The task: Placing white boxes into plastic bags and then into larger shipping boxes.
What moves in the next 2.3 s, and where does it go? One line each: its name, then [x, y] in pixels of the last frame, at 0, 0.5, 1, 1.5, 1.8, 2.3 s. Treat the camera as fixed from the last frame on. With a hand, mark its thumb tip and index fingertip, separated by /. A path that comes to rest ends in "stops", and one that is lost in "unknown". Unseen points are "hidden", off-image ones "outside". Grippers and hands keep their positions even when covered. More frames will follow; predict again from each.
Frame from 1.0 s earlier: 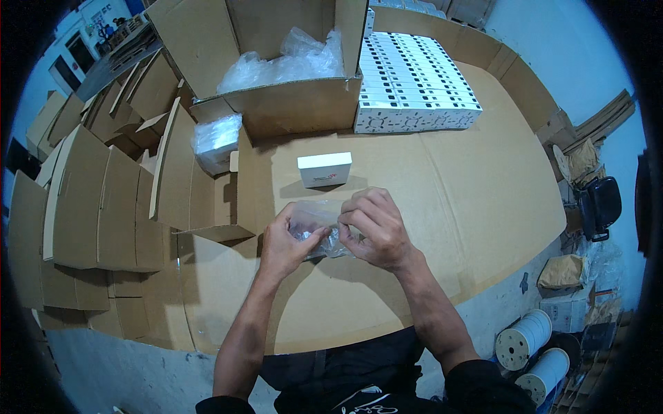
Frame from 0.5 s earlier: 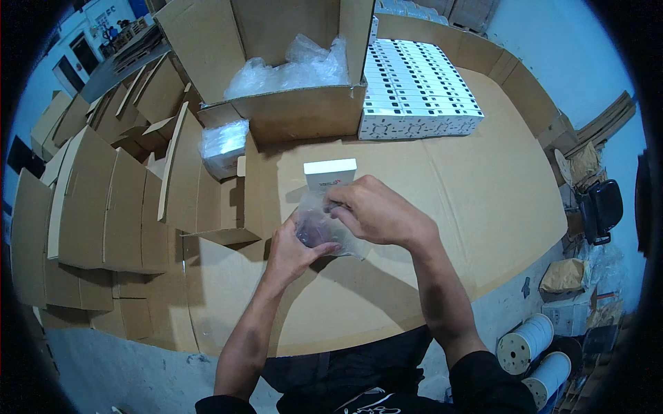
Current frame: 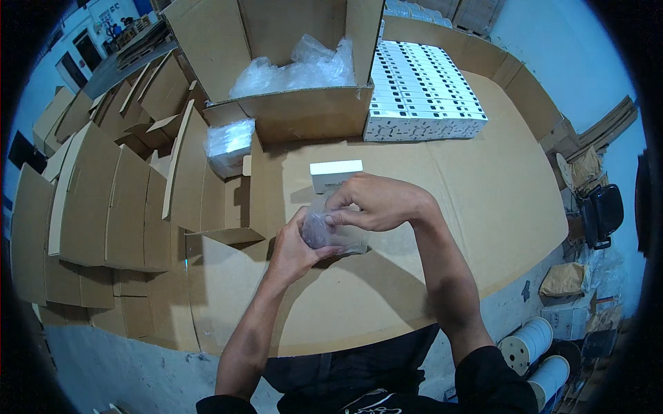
clear plastic bag: [331, 228] [330, 226] [334, 216] [328, 210] stops
small white box with logo: [335, 173] [335, 173] [335, 173] [335, 173] [349, 157] [345, 152]
left hand: [342, 250]/[323, 217] [344, 250]/[324, 212] [340, 245]/[318, 213] [335, 240]/[310, 207] stops
right hand: [332, 221]/[334, 221] [333, 222]/[315, 207] [352, 166]/[346, 170] [358, 179]/[352, 155] [368, 166]/[371, 147] [380, 163]/[389, 157]

